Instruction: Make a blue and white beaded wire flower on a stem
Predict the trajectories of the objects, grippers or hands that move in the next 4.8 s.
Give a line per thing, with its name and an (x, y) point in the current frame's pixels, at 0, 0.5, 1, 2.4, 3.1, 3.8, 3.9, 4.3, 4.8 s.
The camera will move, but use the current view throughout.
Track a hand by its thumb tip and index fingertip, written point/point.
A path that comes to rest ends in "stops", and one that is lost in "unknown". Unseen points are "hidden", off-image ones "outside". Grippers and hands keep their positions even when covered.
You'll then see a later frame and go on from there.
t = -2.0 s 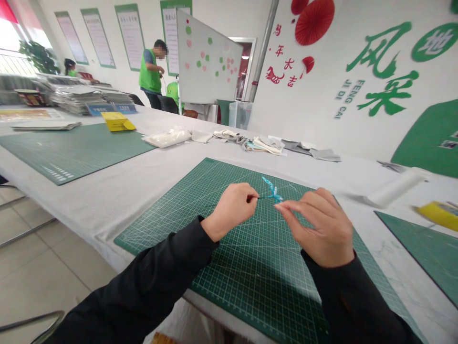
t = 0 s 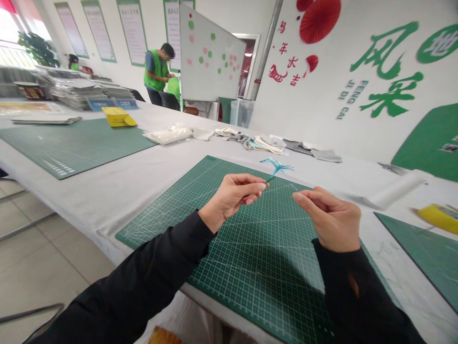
blue and white beaded wire flower: (276, 170) (270, 167) (273, 179) (295, 209) (306, 222) (306, 217) (304, 212) (277, 173) (271, 171)
thin green thread: (292, 191) (288, 194) (281, 198) hidden (278, 199) (289, 191) (289, 192) (289, 190) (286, 193)
left hand: (268, 187)/(266, 186) (263, 182)/(261, 183) (261, 189)/(261, 191) (276, 217)/(276, 216) (287, 233)/(286, 229) (287, 228)/(283, 226) (285, 223)/(281, 222) (269, 189)/(266, 188) (265, 185)/(262, 186)
right hand: (295, 194)/(295, 199) (288, 200)/(288, 203) (283, 204)/(284, 206) (292, 199)/(290, 204) (279, 199)/(279, 203) (287, 197)/(286, 198) (290, 197)/(288, 197) (291, 193)/(291, 198) (287, 196)/(287, 201)

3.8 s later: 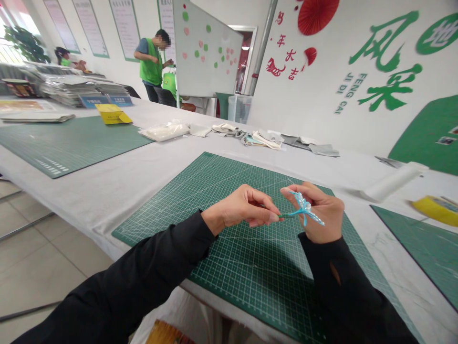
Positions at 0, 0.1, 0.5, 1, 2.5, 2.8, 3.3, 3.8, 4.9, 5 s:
blue and white beaded wire flower: (301, 210) (299, 205) (273, 167) (267, 166) (296, 228) (298, 229) (302, 238) (297, 223) (264, 163) (265, 164)
thin green thread: (285, 185) (285, 186) (286, 184) (281, 187) (279, 194) (275, 195) (270, 198) (279, 192) (285, 183) (284, 183)
left hand: (282, 221)/(279, 219) (280, 217)/(277, 215) (265, 183)/(262, 182) (261, 180)/(258, 181) (270, 229)/(272, 228) (272, 232)/(274, 230) (275, 242)/(278, 240) (273, 229)/(272, 225) (257, 178)/(256, 178) (257, 179)/(256, 178)
right hand: (283, 191)/(282, 192) (286, 190)/(284, 191) (287, 187)/(287, 192) (283, 189)/(283, 195) (280, 193)/(279, 197) (275, 194)/(275, 196) (270, 196)/(270, 201) (280, 191)/(280, 193) (285, 189)/(285, 194) (285, 189)/(284, 195)

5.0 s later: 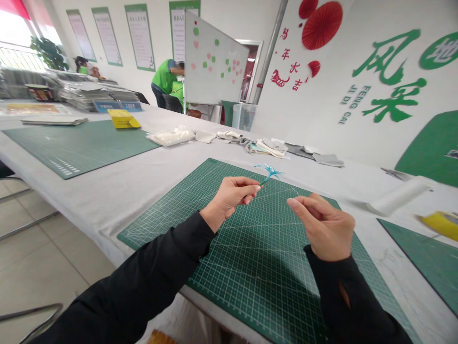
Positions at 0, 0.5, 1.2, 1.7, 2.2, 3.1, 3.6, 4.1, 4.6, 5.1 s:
blue and white beaded wire flower: (270, 174) (272, 193) (286, 256) (298, 260) (294, 225) (273, 175) (273, 174) (276, 177) (269, 175) (270, 185)
thin green thread: (290, 194) (271, 211) (277, 215) (276, 212) (286, 204) (290, 197) (287, 198) (287, 197) (284, 197) (279, 202)
left hand: (262, 188)/(261, 187) (253, 197)/(257, 202) (263, 241)/(267, 246) (272, 254)/(275, 253) (272, 230)/(271, 228) (264, 191)/(262, 190) (262, 190)/(262, 189) (266, 193)/(265, 192) (260, 188)/(259, 188) (256, 194)/(259, 195)
right hand: (290, 200)/(289, 205) (275, 210)/(277, 214) (280, 212)/(279, 215) (276, 210)/(275, 213) (288, 203)/(287, 206) (290, 200)/(291, 206) (287, 201)/(287, 205) (285, 200)/(286, 202) (284, 200)/(286, 205) (283, 203)/(283, 207)

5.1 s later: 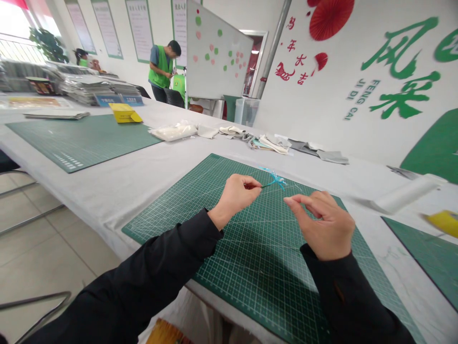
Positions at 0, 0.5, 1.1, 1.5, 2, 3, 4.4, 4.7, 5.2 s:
blue and white beaded wire flower: (276, 181) (274, 225) (301, 239) (303, 234) (302, 237) (295, 198) (277, 174) stops
thin green thread: (284, 198) (273, 210) (282, 209) (280, 208) (287, 204) (292, 203) (283, 200) stops
left hand: (260, 190)/(263, 191) (254, 217)/(260, 222) (276, 238)/(277, 237) (277, 234)/(278, 233) (276, 235)/(277, 235) (276, 207)/(276, 206) (266, 186)/(266, 186) stops
right hand: (288, 199)/(289, 203) (279, 208)/(279, 211) (281, 209)/(282, 214) (281, 208)/(282, 213) (288, 202)/(288, 205) (292, 199)/(292, 203) (285, 202)/(284, 208) stops

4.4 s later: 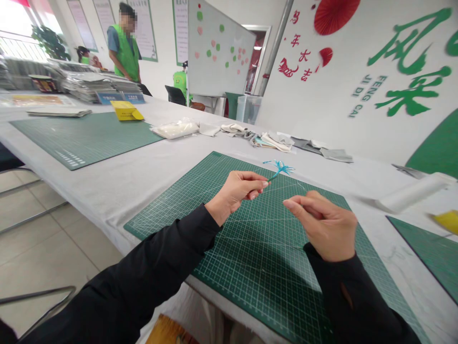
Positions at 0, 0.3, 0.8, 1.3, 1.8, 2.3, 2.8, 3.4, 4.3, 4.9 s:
blue and white beaded wire flower: (279, 171) (280, 170) (280, 171) (280, 187) (287, 250) (300, 253) (303, 239) (299, 194) (285, 172) (283, 172)
thin green thread: (285, 198) (283, 199) (283, 199) (281, 203) (277, 216) (279, 213) (284, 208) (295, 200) (300, 189) (295, 192)
left hand: (268, 184)/(268, 183) (269, 184)/(269, 182) (268, 185)/(268, 182) (264, 195)/(267, 195) (264, 233)/(272, 239) (272, 244)/(278, 244) (275, 236)/(278, 233) (282, 205)/(278, 202) (278, 186)/(274, 184) (276, 185)/(272, 184)
right hand: (288, 200)/(286, 206) (284, 201)/(284, 208) (285, 201)/(285, 206) (285, 204)/(285, 207) (278, 212)/(279, 218) (278, 210)/(280, 218) (284, 206)/(285, 213) (294, 198)/(292, 198) (297, 194)/(298, 200) (292, 197)/(291, 205)

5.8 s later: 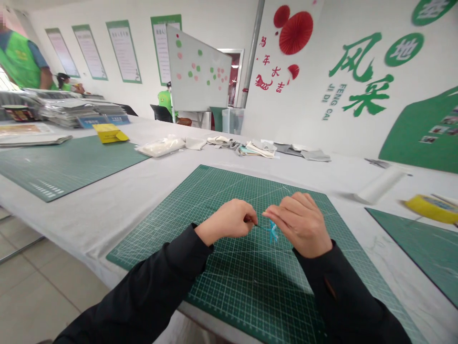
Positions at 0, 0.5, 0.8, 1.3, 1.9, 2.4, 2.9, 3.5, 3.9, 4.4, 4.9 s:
blue and white beaded wire flower: (273, 230) (284, 244) (281, 220) (285, 218) (286, 216) (293, 228) (284, 211) (261, 181) (253, 178) (217, 165) (221, 166)
thin green thread: (263, 214) (272, 209) (275, 205) (267, 205) (266, 205) (264, 206) (275, 198) (275, 198) (275, 206) hidden hidden
left hand: (250, 223)/(259, 229) (261, 240)/(266, 243) (263, 225)/(264, 224) (266, 226)/(266, 223) (268, 227)/(266, 224) (273, 237)/(272, 234) (268, 225)/(266, 221) (255, 195)/(253, 193) (249, 193)/(248, 189) (220, 179)/(218, 177) (221, 183)/(220, 179)
right hand: (268, 212)/(268, 215) (273, 207)/(274, 211) (277, 204)/(275, 207) (269, 205)/(269, 210) (269, 204)/(268, 210) (266, 204)/(265, 209) (277, 200)/(275, 201) (276, 201)/(276, 206) (273, 210)/(272, 212) unknown

